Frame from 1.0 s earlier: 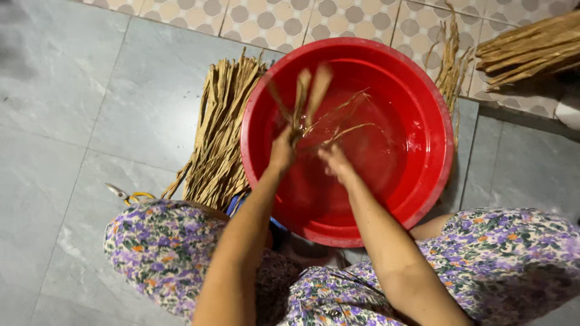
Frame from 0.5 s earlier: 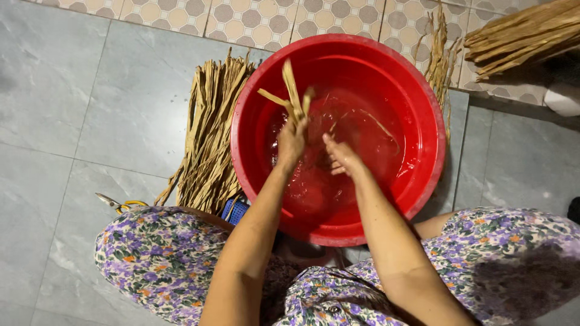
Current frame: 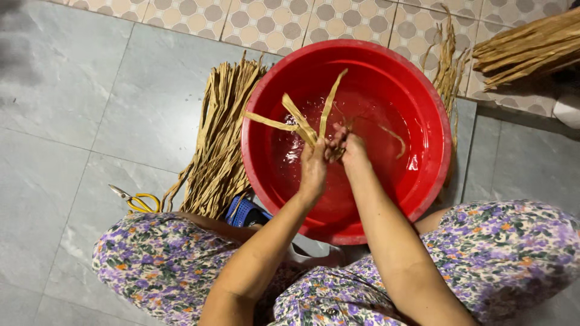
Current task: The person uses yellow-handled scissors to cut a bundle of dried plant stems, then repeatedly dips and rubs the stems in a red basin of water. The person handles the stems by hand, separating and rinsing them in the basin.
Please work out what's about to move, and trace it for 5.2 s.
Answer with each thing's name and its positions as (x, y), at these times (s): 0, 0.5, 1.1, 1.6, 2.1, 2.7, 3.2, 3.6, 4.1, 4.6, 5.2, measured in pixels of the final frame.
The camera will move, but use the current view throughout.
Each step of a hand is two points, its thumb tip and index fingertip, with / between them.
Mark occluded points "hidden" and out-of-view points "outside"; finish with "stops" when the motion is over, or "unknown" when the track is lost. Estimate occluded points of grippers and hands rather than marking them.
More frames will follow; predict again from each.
small bunch of dried stems: (321, 148) (224, 110) (294, 146) (253, 94) (330, 111) (325, 156) hidden hidden hidden hidden hidden
large bundle of dried stems: (220, 140) (220, 140) (220, 140) (220, 140) (220, 140) (220, 140) (220, 140) (220, 140) (220, 140) (220, 140) (193, 141)
left hand: (320, 137)/(324, 143) (209, 102)/(220, 104) (287, 128)/(292, 131) (260, 98)/(266, 87) (321, 139)/(320, 131) (302, 140)/(302, 134) (292, 129)/(294, 124) (279, 119)/(282, 113) (142, 67)/(129, 53) (260, 202)/(236, 161) (228, 179)/(186, 149)
right hand: (344, 122)/(332, 120) (382, 100)/(350, 111) (363, 119)/(355, 117) (344, 103)/(352, 91) (319, 107)/(318, 94) (322, 163)/(327, 168) unknown

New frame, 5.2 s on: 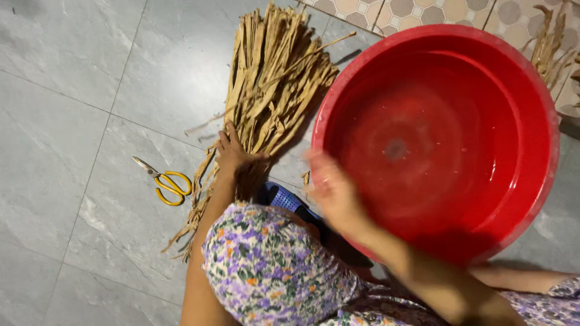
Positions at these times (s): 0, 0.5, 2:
large bundle of dried stems: (256, 122) (251, 121) (337, 111)
left hand: (271, 158)/(225, 117) (221, 95)/(211, 101) (284, 126)/(290, 58)
right hand: (308, 191)/(312, 158) (273, 146)/(298, 155) (307, 137)/(273, 113)

